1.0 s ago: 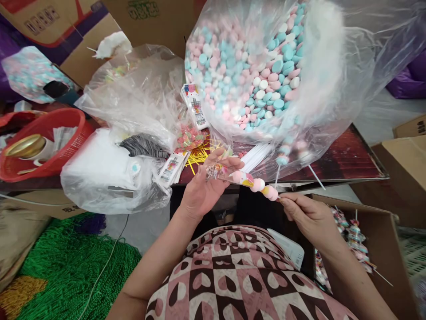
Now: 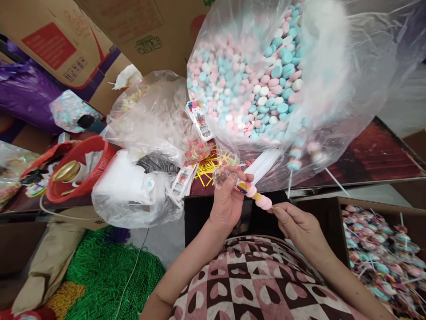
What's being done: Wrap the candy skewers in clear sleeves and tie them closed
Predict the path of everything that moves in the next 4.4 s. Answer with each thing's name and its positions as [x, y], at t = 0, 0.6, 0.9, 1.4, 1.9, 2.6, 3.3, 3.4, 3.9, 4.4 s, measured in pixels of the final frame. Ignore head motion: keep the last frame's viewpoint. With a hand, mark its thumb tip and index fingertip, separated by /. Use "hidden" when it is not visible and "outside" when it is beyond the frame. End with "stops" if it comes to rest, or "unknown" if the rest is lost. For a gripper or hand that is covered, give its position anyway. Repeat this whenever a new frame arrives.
marshmallow candy skewer: [248, 188] [245, 185] [238, 191] [239, 189] [230, 175] [228, 185] [227, 186] [227, 182] [228, 169] [246, 172]
clear printed sleeve: [232, 180] [237, 178] [227, 183] [233, 186] [227, 172] [225, 184] [224, 184] [224, 181] [227, 167] [246, 172]
left hand: [237, 174]/[236, 171] [250, 175]/[249, 172] [227, 173]/[231, 162] [245, 179]/[248, 189] [250, 186]/[254, 182] [239, 183]/[247, 185] [231, 177]/[239, 179] [233, 180]/[241, 175] [247, 188]/[249, 186] [259, 198]/[250, 200]
right hand: [273, 207]/[269, 215] [267, 207]/[260, 208] [260, 209]/[253, 204] [261, 202]/[253, 208] [259, 205]/[249, 208] [258, 205]/[250, 203] [252, 207]/[246, 213] [253, 206]/[246, 211] [260, 203]/[251, 202] [256, 189]/[251, 190]

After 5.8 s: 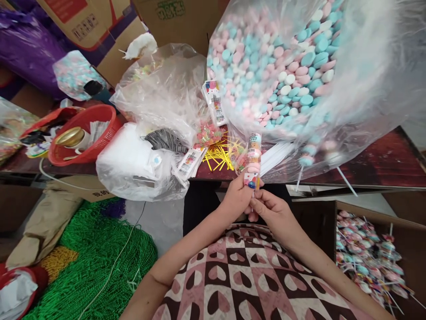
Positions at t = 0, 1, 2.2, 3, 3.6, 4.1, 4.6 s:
marshmallow candy skewer: [254, 160] [242, 156] [276, 166] [183, 147] [181, 152] [196, 145] [209, 147]
clear printed sleeve: [254, 160] [241, 155] [276, 166] [183, 147] [181, 151] [195, 144] [209, 146]
gold twist tie: hidden hidden hidden hidden [219, 145] [215, 139] [212, 168]
left hand: [255, 179]/[260, 183] [261, 167]/[258, 166] [268, 186]/[262, 188] [189, 161]/[197, 169] [186, 163]/[193, 170] [197, 159]/[205, 167] [209, 163]/[213, 171]
right hand: [249, 198]/[248, 203] [258, 193]/[252, 194] [274, 167]/[277, 157] [218, 156]/[215, 155] [222, 147]/[222, 151] [219, 141]/[223, 142] [212, 164]/[209, 165]

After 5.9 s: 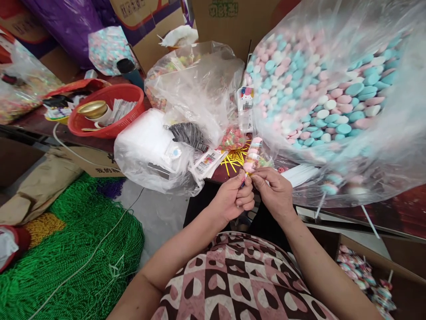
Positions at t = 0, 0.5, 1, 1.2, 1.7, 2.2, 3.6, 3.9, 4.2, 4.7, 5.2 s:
marshmallow candy skewer: [252, 156] [259, 158] [259, 160] [265, 160] [239, 153] [238, 160] hidden hidden hidden hidden hidden
clear printed sleeve: [252, 156] [260, 157] [260, 158] [266, 159] [239, 151] [237, 159] hidden hidden hidden hidden hidden
gold twist tie: [248, 175] [251, 177] [251, 180] [255, 181] [244, 183] [247, 184] hidden hidden hidden hidden hidden
clear printed sleeve: hidden hidden hidden hidden hidden hidden [214, 161] [213, 161] [220, 158] [274, 193] [282, 195]
left hand: [247, 168]/[249, 185] [249, 169]/[247, 178] [250, 173]/[247, 182] [255, 173]/[255, 161] [228, 149]/[257, 169] [239, 167]/[251, 173] [212, 155]/[205, 155] [206, 150]/[204, 155] [214, 154]/[213, 156] [271, 198]/[267, 194] [277, 195]/[267, 198]
right hand: [253, 175]/[251, 179] [256, 177]/[253, 181] [254, 178]/[251, 180] [256, 182]/[256, 186] [257, 179]/[250, 185] [255, 181]/[251, 188] unknown

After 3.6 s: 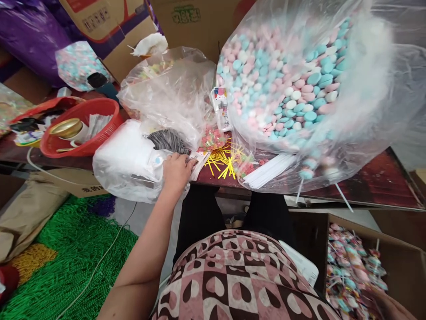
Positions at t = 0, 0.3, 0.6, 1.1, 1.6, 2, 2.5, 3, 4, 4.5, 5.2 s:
clear printed sleeve: [198, 164] [197, 164] [199, 161] [253, 187] [261, 187] [271, 189] [276, 179] [268, 182] [270, 188] [271, 189] [282, 197]
marshmallow candy skewer: [329, 166] [329, 166] [329, 166] [329, 166] [329, 166] [329, 166] [329, 161] [420, 173] [345, 204] [322, 207] [299, 172]
left hand: [195, 159]/[189, 159] [189, 155]/[187, 160] [192, 158]/[193, 160] [250, 192]/[248, 189] [255, 188]/[248, 193] [257, 185]/[253, 193] [259, 175]/[257, 184] [250, 177]/[246, 191] [247, 182]/[251, 192] [248, 180]/[252, 192] [259, 187]/[259, 199]

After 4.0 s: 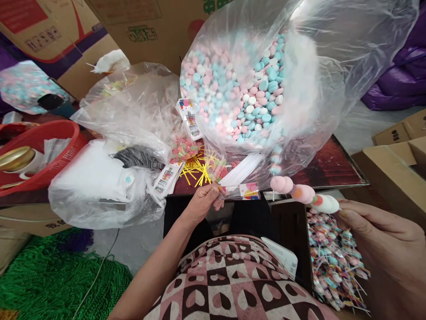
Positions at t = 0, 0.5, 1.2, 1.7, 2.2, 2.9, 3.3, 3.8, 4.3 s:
clear printed sleeve: [240, 191] [240, 192] [250, 197] [245, 205] [215, 176] [219, 185] [223, 193] [219, 195] [217, 186]
marshmallow candy skewer: [303, 194] [286, 200] [262, 172] [239, 180] [266, 176] [262, 193] [267, 198] [260, 200] [261, 189]
left hand: [218, 189]/[224, 198] [218, 187]/[225, 197] [229, 192]/[233, 202] [236, 199]/[241, 202] [196, 174]/[202, 185] [198, 177]/[205, 184] [201, 182]/[209, 184] [199, 184]/[205, 182] [196, 181]/[201, 180]
right hand: [334, 210]/[336, 205] [320, 216]/[319, 214] [288, 195]/[280, 193] [258, 199]/[249, 199] [284, 197]/[276, 198] [291, 210]/[281, 206] [298, 210]/[291, 212] [294, 210]/[286, 205] [293, 207]/[286, 200]

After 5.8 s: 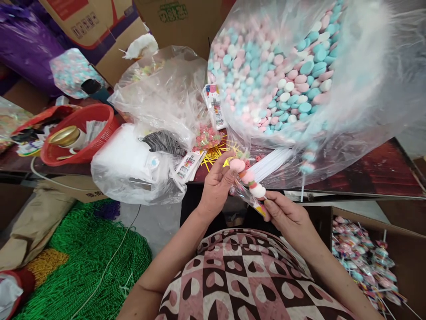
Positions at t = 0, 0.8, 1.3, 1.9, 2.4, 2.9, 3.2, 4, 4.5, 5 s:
clear printed sleeve: [250, 199] [256, 203] [266, 192] [271, 192] [268, 195] [238, 207] [249, 206] [241, 196] [238, 197] [235, 187]
marshmallow candy skewer: [247, 178] [252, 181] [290, 168] [287, 159] [295, 157] [295, 214] [304, 185] [262, 170] [250, 184] [284, 198]
left hand: [236, 169]/[236, 155] [249, 175]/[250, 165] [242, 166]/[240, 150] [268, 192]/[262, 187] [248, 190]/[246, 198] [215, 201]/[221, 205] [224, 200]/[226, 207] [223, 196]/[227, 200] [221, 184]/[225, 192] [214, 175]/[216, 187]
right hand: [265, 201]/[254, 197] [265, 202]/[254, 197] [294, 193]/[282, 189] [284, 184]/[280, 183] [284, 184]/[277, 177] [314, 246]/[306, 256] [291, 231]/[284, 224] [249, 206]/[248, 205] [254, 203]/[252, 203] [305, 225]/[298, 221]

